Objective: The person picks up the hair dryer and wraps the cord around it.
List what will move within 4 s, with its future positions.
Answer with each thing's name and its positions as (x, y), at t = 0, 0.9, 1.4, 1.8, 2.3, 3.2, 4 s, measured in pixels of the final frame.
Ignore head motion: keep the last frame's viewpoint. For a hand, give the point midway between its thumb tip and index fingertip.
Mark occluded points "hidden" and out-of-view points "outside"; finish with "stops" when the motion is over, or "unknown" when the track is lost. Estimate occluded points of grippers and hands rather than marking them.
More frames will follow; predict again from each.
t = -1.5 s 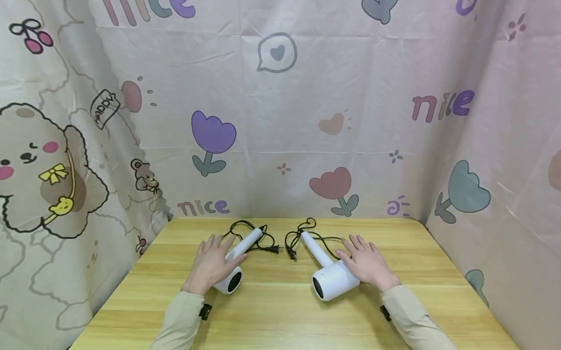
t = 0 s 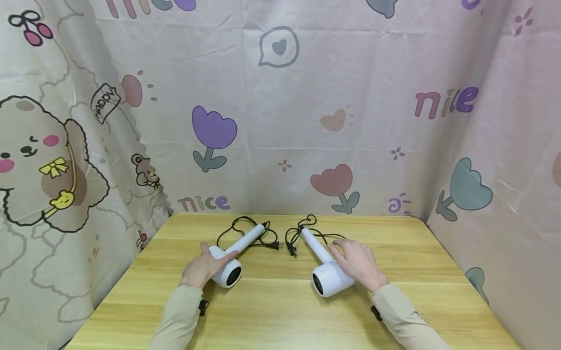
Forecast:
white hair dryer with black cord: (231, 255) (222, 242) (230, 229) (245, 227) (253, 227) (243, 228) (244, 227)
left hand: (210, 250) (199, 244) (212, 233) (227, 227) (235, 224) (223, 221) (224, 223)
right hand: (325, 247) (316, 250) (297, 231) (289, 212) (289, 208) (285, 222) (285, 226)

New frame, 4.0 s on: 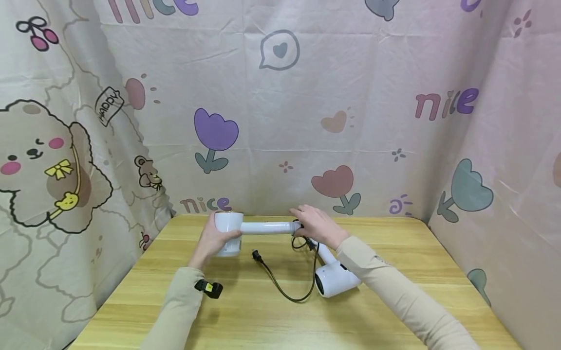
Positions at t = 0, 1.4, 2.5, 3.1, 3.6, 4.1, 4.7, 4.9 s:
white hair dryer with black cord: (245, 228) (250, 223) (246, 233) (246, 226) (248, 218) (244, 217) stops
right hand: (286, 227) (294, 213) (299, 222) (292, 212) (294, 210) (296, 211) (303, 217) (306, 219)

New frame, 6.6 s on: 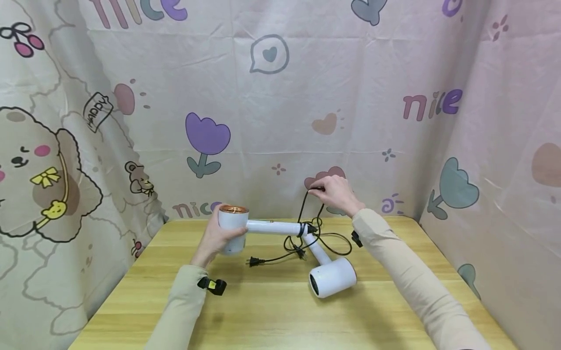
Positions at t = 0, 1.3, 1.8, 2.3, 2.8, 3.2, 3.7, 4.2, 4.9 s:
white hair dryer with black cord: (251, 227) (230, 214) (238, 213) (249, 219) (255, 230) (254, 232) (247, 227) (246, 224) (235, 218)
left hand: (231, 218) (207, 214) (219, 213) (231, 221) (236, 226) (235, 224) (225, 222) (223, 220) (209, 219)
right hand: (303, 191) (302, 219) (302, 222) (309, 217) (311, 198) (312, 195) (300, 205) (297, 213) (295, 219)

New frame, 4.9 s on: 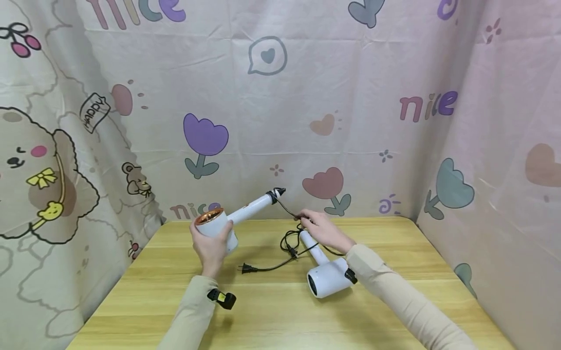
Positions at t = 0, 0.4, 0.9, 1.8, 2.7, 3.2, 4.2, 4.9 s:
white hair dryer with black cord: (233, 219) (227, 217) (237, 216) (250, 232) (254, 231) (248, 229) (239, 217) (241, 218)
left hand: (207, 220) (205, 218) (217, 217) (233, 228) (233, 223) (227, 223) (218, 217) (222, 218)
right hand: (293, 219) (296, 237) (296, 237) (306, 198) (298, 197) (294, 207) (291, 225) (306, 233)

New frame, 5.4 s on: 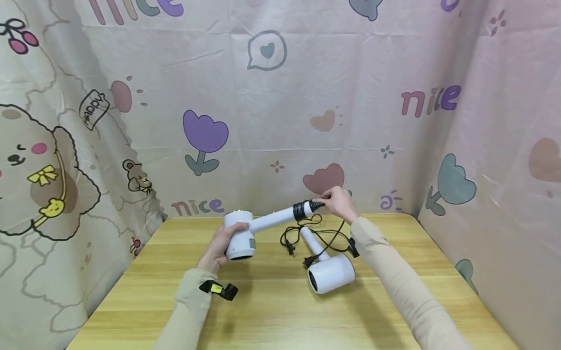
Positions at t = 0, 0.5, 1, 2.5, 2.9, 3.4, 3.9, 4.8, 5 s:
white hair dryer with black cord: (253, 226) (257, 232) (255, 230) (237, 213) (248, 222) (260, 233) stops
left hand: (238, 225) (240, 229) (232, 226) (217, 214) (231, 222) (245, 234) (242, 233) stops
right hand: (312, 204) (311, 192) (299, 196) (305, 217) (312, 221) (314, 217) (306, 202) (299, 211) (298, 213)

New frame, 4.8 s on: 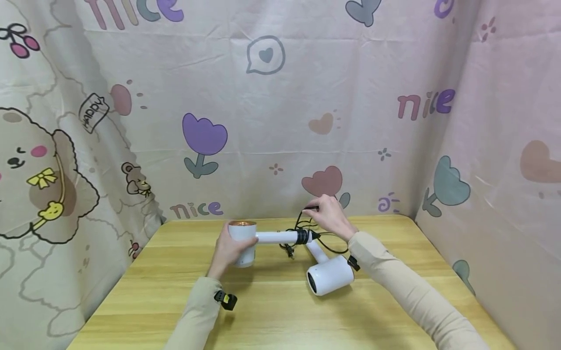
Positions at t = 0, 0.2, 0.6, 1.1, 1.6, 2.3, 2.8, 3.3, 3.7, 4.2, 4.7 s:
white hair dryer with black cord: (260, 238) (259, 237) (258, 234) (256, 227) (245, 221) (239, 222) (243, 222) (258, 231) (262, 237) (263, 240) (262, 244)
left hand: (238, 231) (239, 232) (237, 231) (234, 226) (223, 222) (220, 223) (227, 224) (244, 234) (247, 239) (249, 241) (243, 238)
right hand: (297, 213) (296, 215) (297, 220) (299, 221) (299, 226) (306, 229) (315, 235) (320, 218) (317, 199) (311, 204) (303, 194)

